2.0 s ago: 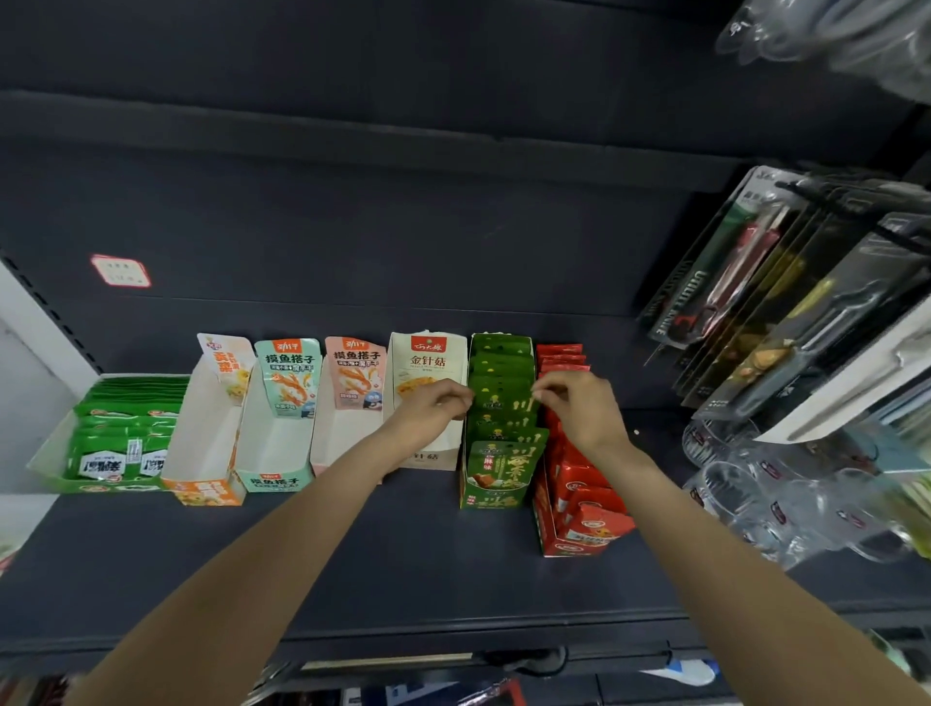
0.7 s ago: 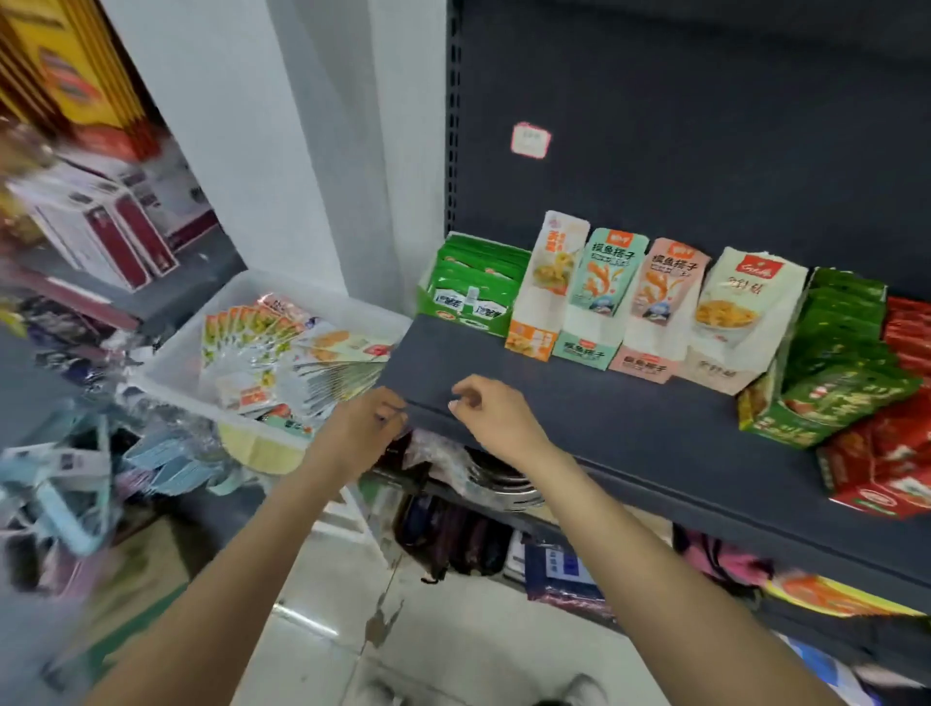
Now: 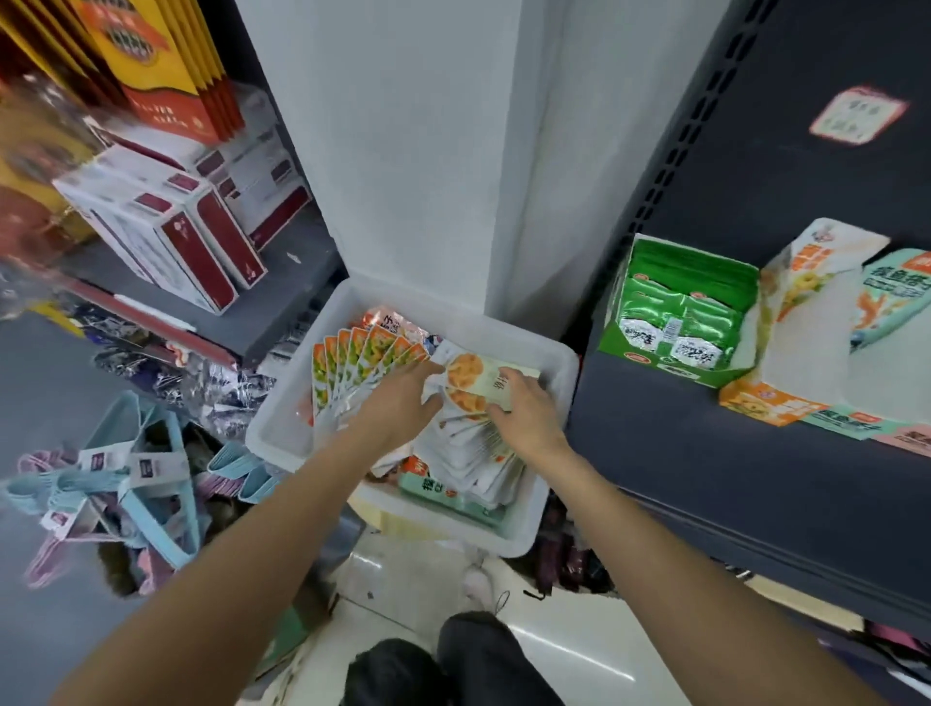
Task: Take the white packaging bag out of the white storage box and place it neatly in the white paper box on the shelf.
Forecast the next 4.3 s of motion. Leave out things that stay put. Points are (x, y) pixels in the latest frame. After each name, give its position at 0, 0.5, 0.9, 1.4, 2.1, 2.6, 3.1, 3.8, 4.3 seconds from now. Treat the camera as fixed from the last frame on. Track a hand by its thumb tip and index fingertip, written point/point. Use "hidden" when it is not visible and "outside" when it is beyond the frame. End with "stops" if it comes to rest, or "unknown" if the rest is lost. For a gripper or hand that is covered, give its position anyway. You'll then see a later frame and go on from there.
white enoki mushroom bag: (482, 380) (463, 392) (455, 394) (416, 393) (420, 338) (711, 437) outside outside outside
white enoki mushroom bag: hidden hidden hidden (489, 389) (480, 373) (787, 520) outside outside outside
left hand: (440, 391)/(441, 359) (427, 392)/(430, 387) (418, 397)/(428, 361) (376, 365)/(382, 363) (378, 315)/(386, 316) (691, 396)/(702, 353) outside outside outside
right hand: (486, 401)/(501, 368) (473, 402)/(473, 395) (470, 403)/(514, 372) (438, 407)/(481, 387) (512, 352)/(505, 345) (852, 448)/(852, 462) outside outside outside

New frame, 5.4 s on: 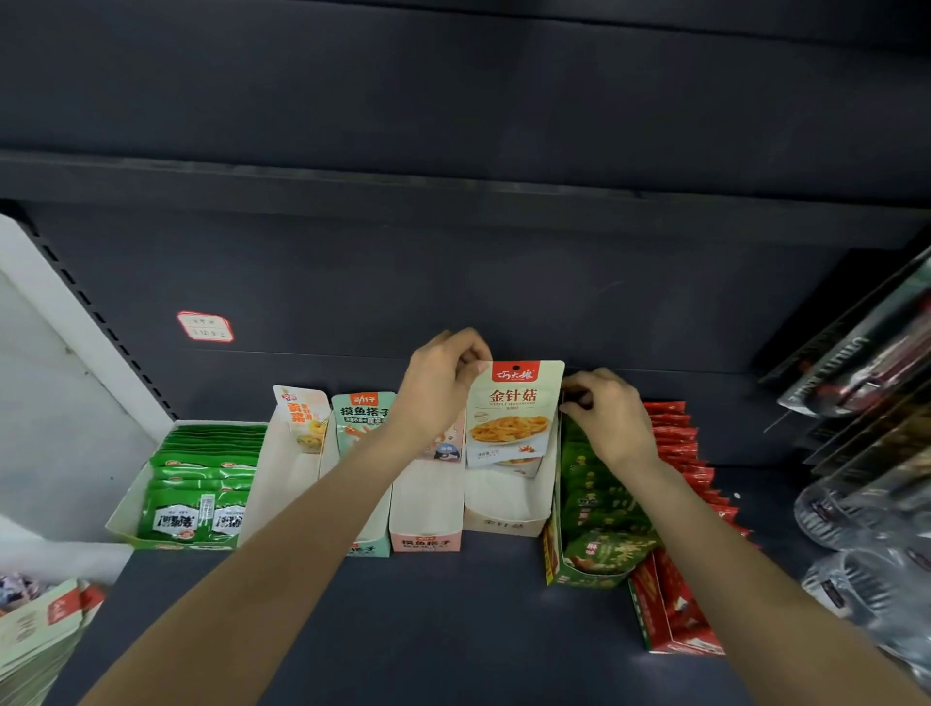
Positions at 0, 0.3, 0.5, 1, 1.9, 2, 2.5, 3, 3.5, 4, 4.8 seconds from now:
white enoki mushroom bag: (514, 413) (513, 431) (509, 440) (502, 442) (526, 419) stops
white enoki mushroom bag: (26, 626) (26, 626) (26, 626) (26, 626) (26, 626) (26, 626) (14, 643) outside outside outside outside
left hand: (479, 358)/(484, 363) (494, 384)/(500, 388) (487, 393)/(492, 393) (487, 399)/(494, 381) outside outside outside outside outside outside outside
right hand: (565, 401)/(560, 380) (563, 409)/(559, 385) (558, 399)/(553, 399) (542, 408)/(539, 390) outside outside outside/(14, 617) outside outside/(9, 616) outside (28, 626)/(37, 611)

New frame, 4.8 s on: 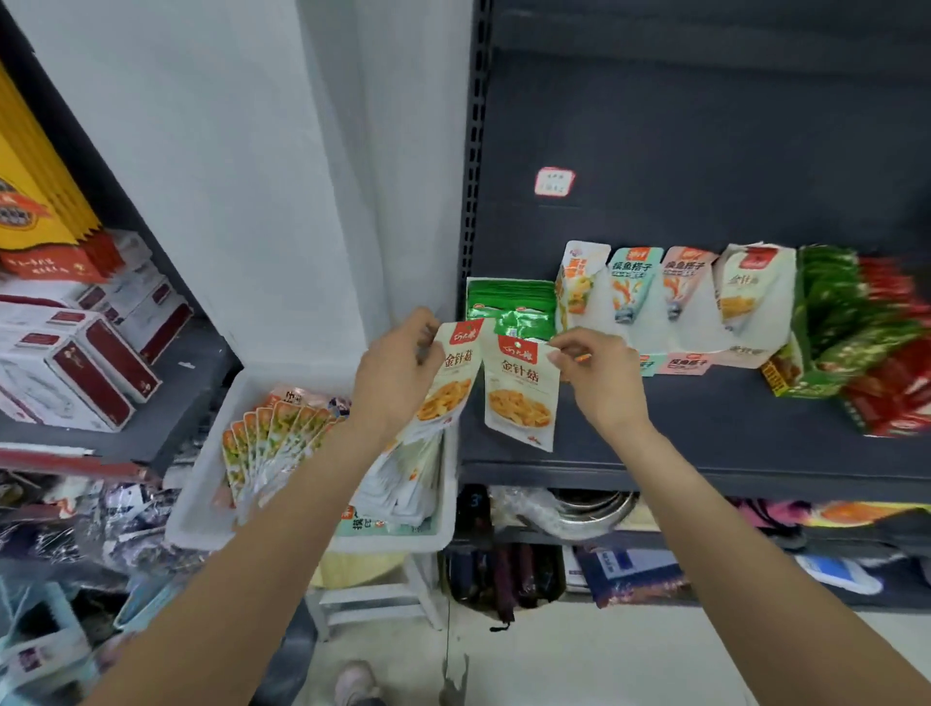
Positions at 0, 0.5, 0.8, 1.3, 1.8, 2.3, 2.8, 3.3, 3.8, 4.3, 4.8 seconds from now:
white enoki mushroom bag: (448, 378) (614, 325) (683, 284) (738, 252) (734, 249) (781, 253) (749, 297) (757, 294) stops
white enoki mushroom bag: (522, 392) (700, 352) (739, 310) (807, 268) (772, 281) (766, 307) hidden hidden hidden hidden hidden
left hand: (439, 337)/(442, 332) (616, 278)/(617, 276) (677, 232)/(681, 231) (728, 204)/(731, 203) (726, 206)/(726, 205) (764, 217)/(770, 215) (743, 250)/(740, 247) (747, 245)/(741, 237) (636, 367)/(627, 358) (416, 469)/(410, 452) (347, 455)/(346, 426)
right hand: (553, 349)/(547, 345) (740, 309)/(731, 303) (777, 262)/(765, 261) (849, 229)/(838, 231) (800, 247)/(791, 245) (808, 261)/(799, 240) (801, 259)/(791, 257) (799, 260)/(790, 246) (697, 354)/(679, 342) (480, 457)/(471, 434) (380, 445)/(388, 412)

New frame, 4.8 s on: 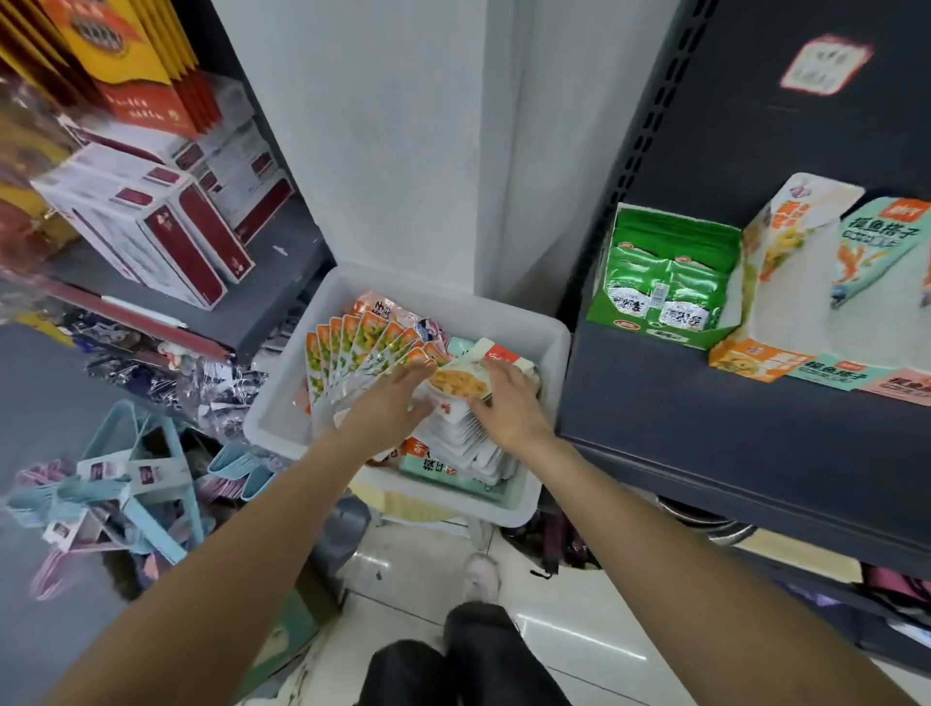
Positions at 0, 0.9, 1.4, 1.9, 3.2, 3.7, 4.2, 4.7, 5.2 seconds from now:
white enoki mushroom bag: (470, 376) (464, 389) (451, 395) (401, 378) (650, 309) outside outside outside outside
white enoki mushroom bag: hidden hidden (488, 358) (465, 375) (769, 360) outside outside outside outside
left hand: (432, 395)/(435, 360) (429, 396)/(424, 373) (419, 354)/(413, 349) (376, 328)/(382, 330) (664, 245)/(672, 252) outside outside outside outside
right hand: (470, 392)/(485, 354) (452, 411)/(478, 368) (460, 391)/(484, 360) (448, 385)/(489, 342) (851, 313)/(839, 312) outside outside outside outside

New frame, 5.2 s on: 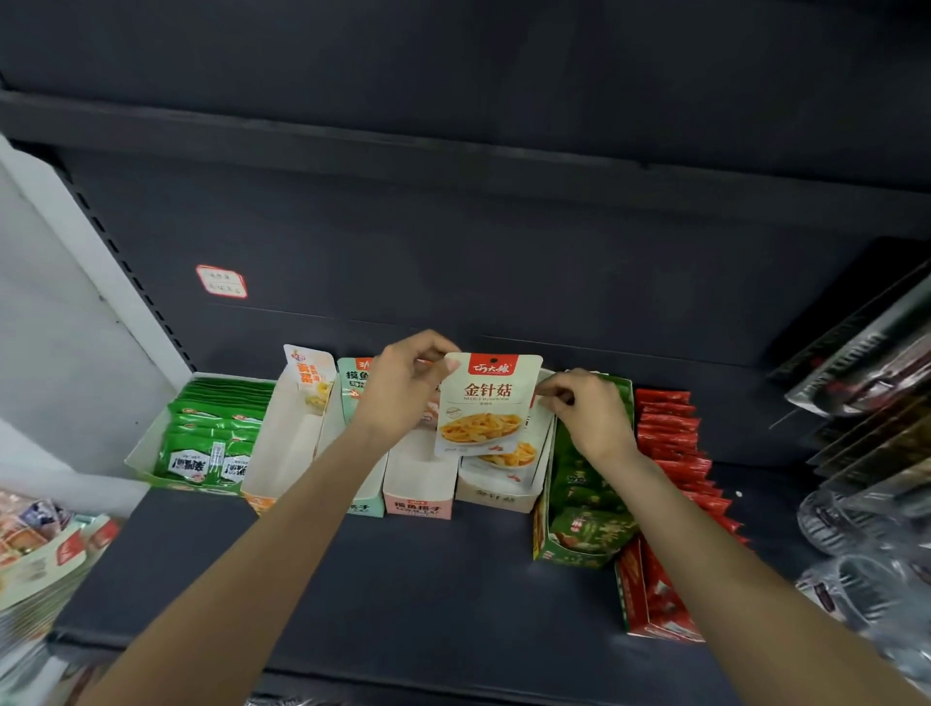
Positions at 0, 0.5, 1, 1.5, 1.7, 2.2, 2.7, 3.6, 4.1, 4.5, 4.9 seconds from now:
white enoki mushroom bag: (486, 405) (509, 431) (505, 426) (485, 433) stops
white enoki mushroom bag: (36, 571) (36, 571) (36, 571) (36, 571) (36, 571) (36, 571) (4, 583) outside outside outside outside
white enoki mushroom bag: hidden hidden hidden hidden hidden hidden hidden outside (26, 575) outside outside
left hand: (453, 356)/(460, 360) (491, 384)/(492, 382) (474, 381)/(473, 364) (315, 531)/(317, 512) (179, 603)/(191, 572) outside outside outside outside outside outside
right hand: (547, 398)/(537, 385) (557, 393)/(551, 383) (546, 394)/(544, 377) (383, 503)/(388, 478) (265, 569)/(289, 531) (24, 623)/(65, 586) outside/(25, 547) outside outside/(70, 564) outside/(72, 539) outside

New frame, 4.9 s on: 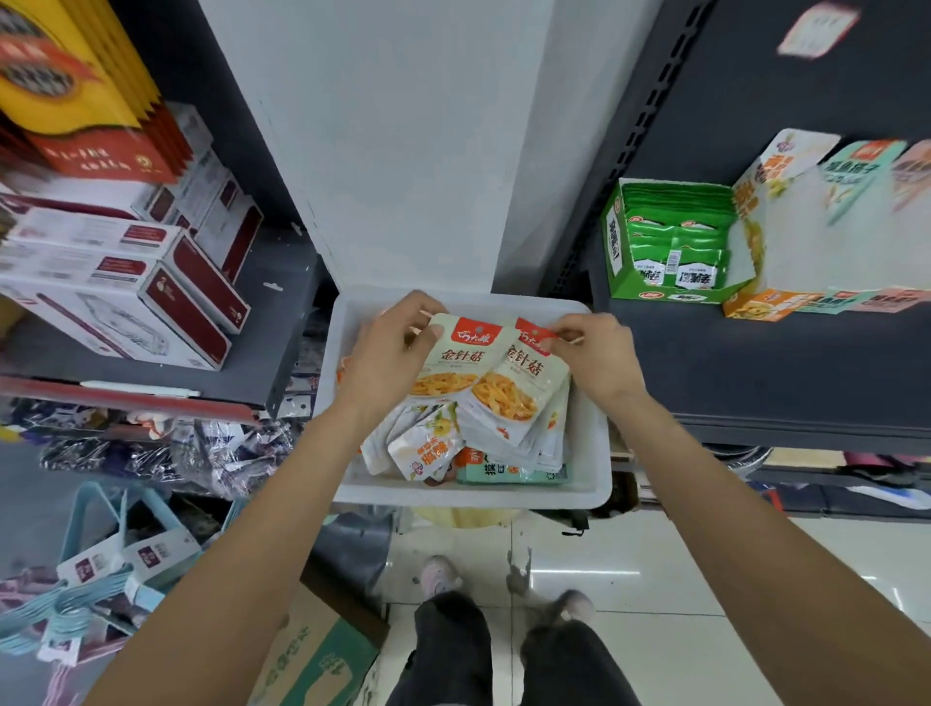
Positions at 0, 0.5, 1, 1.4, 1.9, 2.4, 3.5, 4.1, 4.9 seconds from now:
white enoki mushroom bag: (457, 358) (755, 298) outside outside outside outside outside outside hidden
white enoki mushroom bag: (516, 380) (855, 326) outside outside outside outside hidden hidden hidden
left hand: (436, 324)/(445, 317) (801, 238)/(810, 247) outside outside outside outside outside (555, 447)/(539, 433) (468, 405)/(470, 411)
right hand: (544, 338)/(539, 331) (906, 276)/(883, 260) outside outside outside outside outside (635, 428)/(615, 394) (507, 426)/(529, 371)

